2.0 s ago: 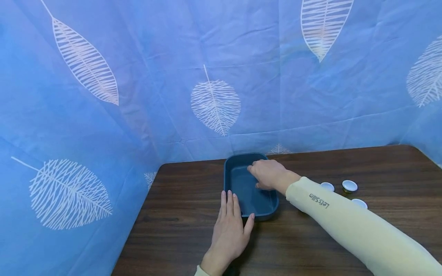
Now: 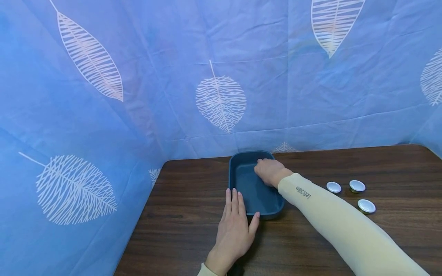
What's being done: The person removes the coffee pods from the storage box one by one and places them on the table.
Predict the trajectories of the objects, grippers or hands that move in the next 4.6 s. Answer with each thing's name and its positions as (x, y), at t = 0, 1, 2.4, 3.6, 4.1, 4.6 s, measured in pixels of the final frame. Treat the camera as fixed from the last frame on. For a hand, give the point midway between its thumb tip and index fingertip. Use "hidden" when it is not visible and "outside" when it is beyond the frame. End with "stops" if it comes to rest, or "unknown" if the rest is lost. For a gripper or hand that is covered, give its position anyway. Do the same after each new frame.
coffee pod with silver foil lid: hidden (262, 183) (259, 178) (264, 168) (287, 150) (311, 151)
right hand: (266, 176) (261, 183) (264, 182) (269, 172) (295, 156) (318, 156)

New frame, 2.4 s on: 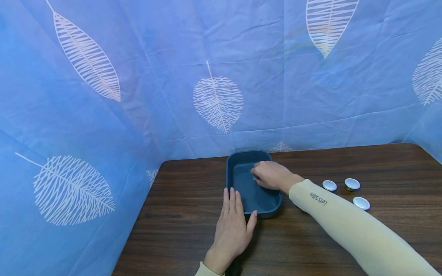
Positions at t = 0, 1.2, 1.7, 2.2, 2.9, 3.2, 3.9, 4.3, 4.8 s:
coffee pod with silver foil lid: (256, 178) (261, 168) (284, 150) (307, 150) (319, 162) (320, 167) stops
right hand: (261, 181) (266, 172) (291, 155) (314, 156) (325, 167) (325, 171) (326, 173) (325, 169) (327, 160)

